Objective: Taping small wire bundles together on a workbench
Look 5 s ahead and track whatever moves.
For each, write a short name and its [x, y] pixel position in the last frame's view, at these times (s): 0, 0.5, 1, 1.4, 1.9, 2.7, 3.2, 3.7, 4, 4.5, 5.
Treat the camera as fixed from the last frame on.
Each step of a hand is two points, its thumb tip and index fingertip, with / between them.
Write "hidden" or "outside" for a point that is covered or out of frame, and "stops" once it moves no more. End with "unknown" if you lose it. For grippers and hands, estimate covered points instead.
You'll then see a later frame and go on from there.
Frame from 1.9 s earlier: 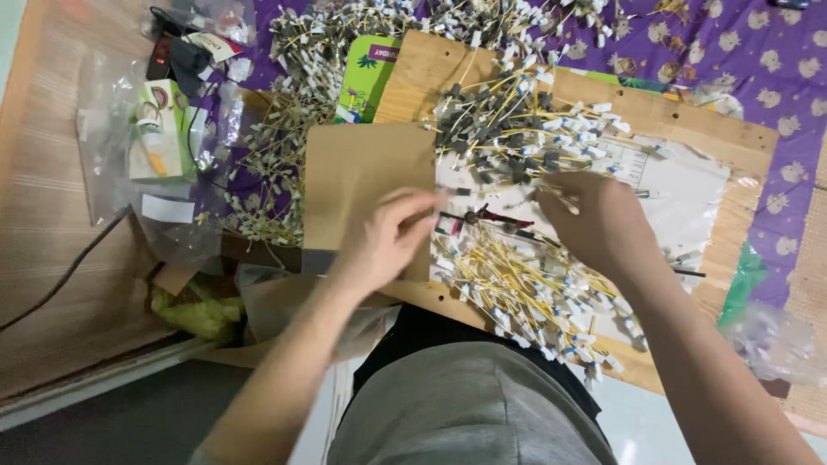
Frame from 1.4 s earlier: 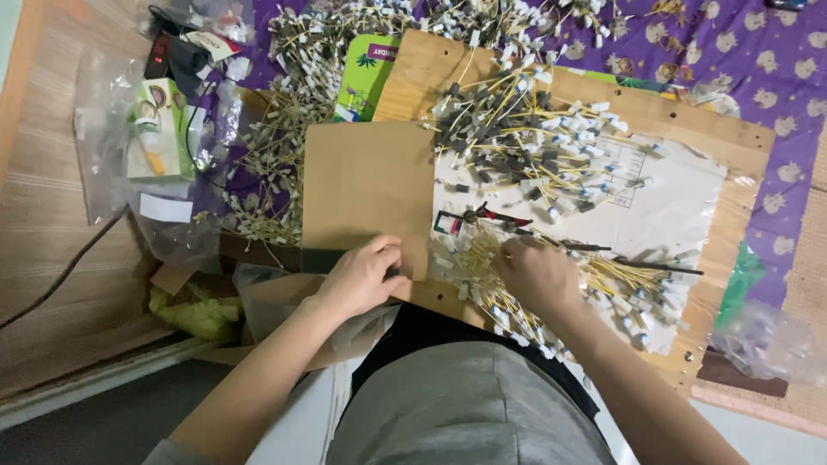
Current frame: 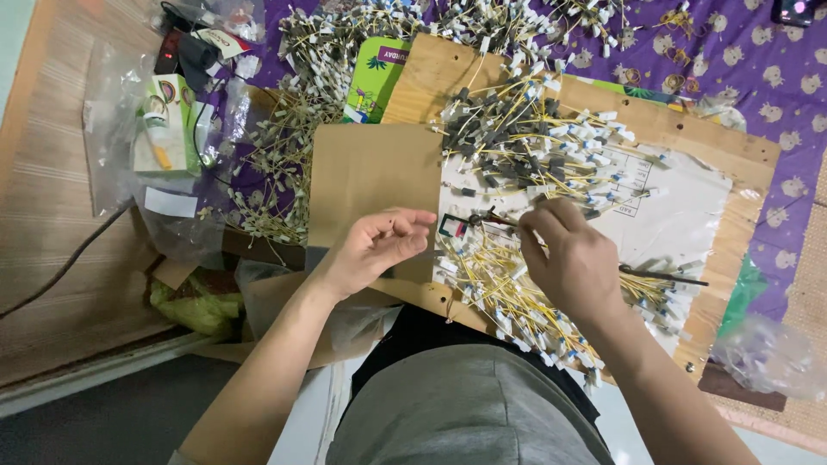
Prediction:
yellow wire bundle with white connectors: [519, 225] [524, 226] [526, 225] [524, 224] [524, 226] [534, 220] [527, 227] [529, 227] [524, 234] [524, 237] [519, 242]
dark grey foam tape piece: hidden [505, 240] [503, 246] [509, 234] [509, 231] [518, 207] [515, 233] [517, 238] [513, 234] stops
left hand: [425, 241]/[413, 249] [502, 250]/[486, 234] [501, 253]/[493, 248] [508, 238]/[497, 240] [514, 230]/[499, 235] [503, 195]/[520, 218] [520, 243]/[517, 220] [520, 249]/[512, 212] [522, 250]/[509, 199] [515, 249]/[510, 178] [498, 223]/[500, 196]
right hand: [524, 228]/[520, 223] [525, 236]/[525, 226] [514, 232]/[517, 221] [522, 233]/[526, 226] [529, 235]/[529, 226] [535, 229]/[540, 222] [533, 239]/[537, 234] [535, 235]/[534, 232] [531, 241]/[529, 236] [531, 246]/[529, 241] [532, 250]/[525, 250]

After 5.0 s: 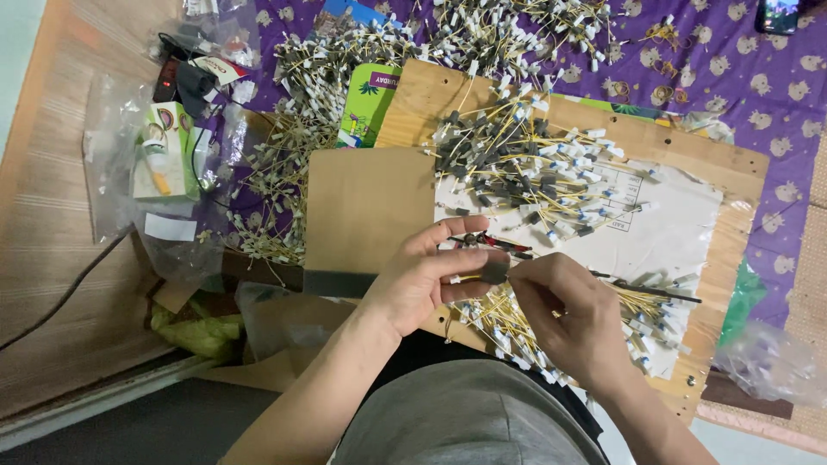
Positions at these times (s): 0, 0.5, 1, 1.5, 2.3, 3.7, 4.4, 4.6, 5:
yellow wire bundle with white connectors: [505, 274] [509, 267] [503, 281] [473, 151] hidden hidden hidden hidden hidden
yellow wire bundle with white connectors: hidden hidden hidden [517, 364] [501, 238] [518, 246] [515, 245] [516, 243] [521, 254]
dark grey foam tape piece: hidden hidden hidden hidden hidden [512, 275] [501, 250] [502, 247] [511, 247]
left hand: [484, 256]/[486, 226] [492, 262]/[494, 224] [507, 288]/[530, 252] [460, 190]/[449, 139] [393, 321]/[380, 320] [503, 288]/[500, 280] [502, 251]/[492, 259] [508, 244]/[493, 257] [485, 234]/[509, 258]
right hand: [519, 281]/[511, 283] [517, 277]/[514, 286] [511, 290]/[510, 295] [515, 348]/[492, 344] [496, 242]/[495, 237] [518, 255]/[515, 213] [519, 254]/[513, 224] [518, 259]/[514, 237] [525, 266]/[523, 264]

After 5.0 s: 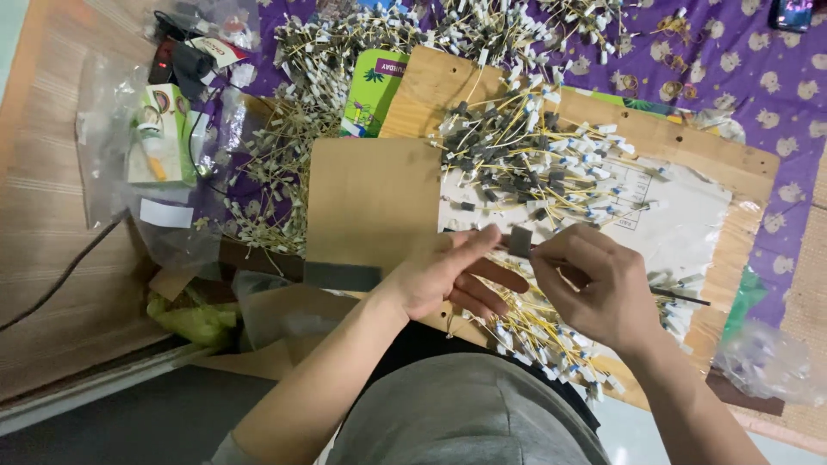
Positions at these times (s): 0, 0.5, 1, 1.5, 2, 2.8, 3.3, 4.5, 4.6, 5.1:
yellow wire bundle with white connectors: [530, 249] [523, 253] [523, 258] [519, 262] [530, 278] hidden hidden hidden hidden hidden
yellow wire bundle with white connectors: hidden hidden hidden hidden hidden hidden [515, 239] [523, 239] [522, 238] [532, 244]
dark grey foam tape piece: [519, 242] [515, 263] [512, 254] [505, 258] [522, 277] hidden hidden hidden hidden hidden
dark grey foam tape piece: hidden hidden hidden hidden hidden hidden hidden [507, 246] [509, 242] [522, 234]
left hand: [495, 228]/[516, 253] [515, 271]/[523, 234] [496, 244]/[514, 239] [490, 213]/[512, 238] [521, 293]/[545, 248] [373, 266]/[383, 257] [383, 314]/[370, 315] [509, 244]/[498, 247] [512, 236]/[499, 241] [478, 205]/[520, 239]
right hand: [533, 262]/[531, 259] [534, 263]/[529, 260] [533, 261]/[525, 260] [526, 267]/[517, 270] [536, 281]/[538, 296] [479, 319]/[469, 313] [517, 250]/[517, 246] [524, 251]/[526, 234] [525, 253]/[525, 236] [539, 248]/[536, 247]

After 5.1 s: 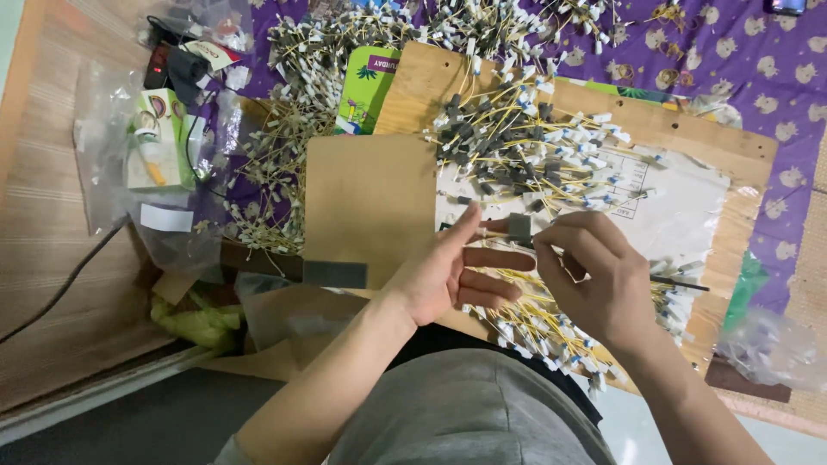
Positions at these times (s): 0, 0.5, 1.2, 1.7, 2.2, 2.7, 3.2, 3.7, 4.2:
yellow wire bundle with white connectors: hidden hidden hidden hidden [524, 280] [511, 233] [519, 234] [520, 233] [523, 241]
dark grey foam tape piece: [519, 229] [514, 249] hidden hidden hidden hidden hidden hidden hidden
dark grey foam tape piece: hidden hidden hidden hidden hidden [434, 253] [508, 242] [507, 237] [513, 228]
left hand: [475, 201]/[519, 234] [524, 271]/[516, 219] [526, 250]/[527, 231] [377, 257]/[383, 235] [369, 308]/[347, 309] [437, 268]/[425, 249] [506, 251]/[499, 250] [520, 236]/[501, 245] [476, 199]/[513, 239]
right hand: [537, 243]/[534, 242] [537, 257]/[535, 252] [536, 255]/[526, 265] [524, 273]/[533, 271] [526, 282]/[525, 273] [520, 241]/[518, 230] [526, 241]/[522, 228] [522, 245]/[520, 231] [528, 251]/[527, 251]

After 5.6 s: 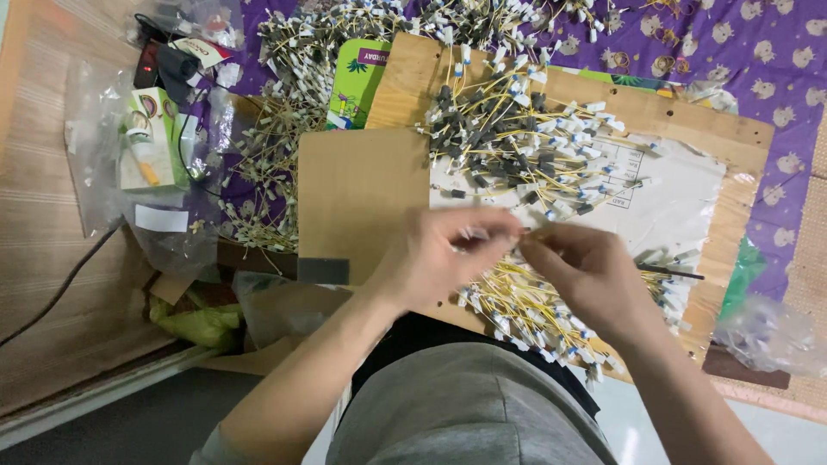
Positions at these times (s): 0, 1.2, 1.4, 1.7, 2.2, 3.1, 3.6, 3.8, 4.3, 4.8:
yellow wire bundle with white connectors: hidden hidden hidden [531, 281] [532, 243] [510, 230] [510, 228] [509, 229] [510, 232] [519, 233]
dark grey foam tape piece: hidden hidden hidden hidden [395, 250] [479, 257] [497, 237] [495, 237] [496, 231] [513, 217]
left hand: [509, 245]/[526, 228] [337, 289]/[347, 268] [339, 292]/[338, 276] [357, 313]/[333, 298] [387, 264]/[382, 241] [477, 267]/[470, 257] [493, 248]/[488, 244] [494, 243]/[489, 244] [507, 235]/[500, 259] [476, 184]/[513, 219]
right hand: [524, 251]/[517, 253] [511, 282]/[503, 268] [505, 282]/[504, 289] [523, 284]/[537, 285] [538, 255]/[532, 253] [508, 236]/[512, 234] [517, 237]/[513, 226] [515, 238]/[512, 227] [517, 244]/[515, 228] [528, 243]/[526, 240]

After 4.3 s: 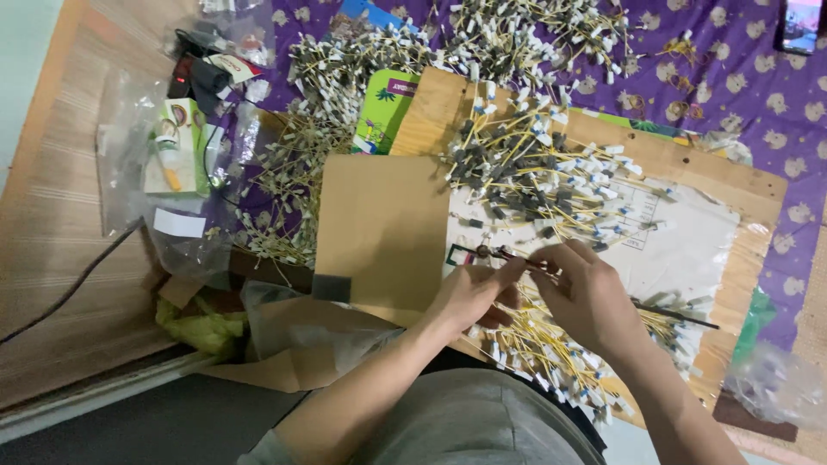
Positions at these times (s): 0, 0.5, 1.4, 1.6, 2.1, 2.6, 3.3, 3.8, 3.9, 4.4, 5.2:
yellow wire bundle with white connectors: [530, 265] [541, 268] [540, 278] [539, 282] [541, 288] [537, 250] [457, 190] stops
yellow wire bundle with white connectors: hidden hidden hidden hidden hidden hidden hidden [512, 296] [522, 292] [517, 257] [532, 258]
dark grey foam tape piece: [516, 264] [536, 253] [527, 275] [531, 279] [536, 288] [486, 236] [444, 192] stops
dark grey foam tape piece: hidden hidden hidden hidden hidden hidden hidden hidden hidden [408, 283] [515, 266]
left hand: [526, 268]/[517, 290] [503, 219]/[534, 253] [504, 233]/[524, 230] [515, 263]/[525, 235] [529, 281]/[539, 243] [535, 243]/[542, 237] [336, 288]/[345, 254] [345, 330]/[343, 311] [351, 349]/[332, 337] [401, 291]/[396, 275] [508, 275]/[499, 272]
right hand: [535, 277]/[534, 261] [549, 278]/[547, 276] [540, 286]/[535, 283] [545, 289]/[540, 288] [553, 298]/[551, 306] [558, 269]/[548, 261] [500, 307]/[505, 301] [508, 299]/[510, 290] [522, 297]/[520, 286] [521, 264]/[523, 258] [538, 271]/[535, 247]

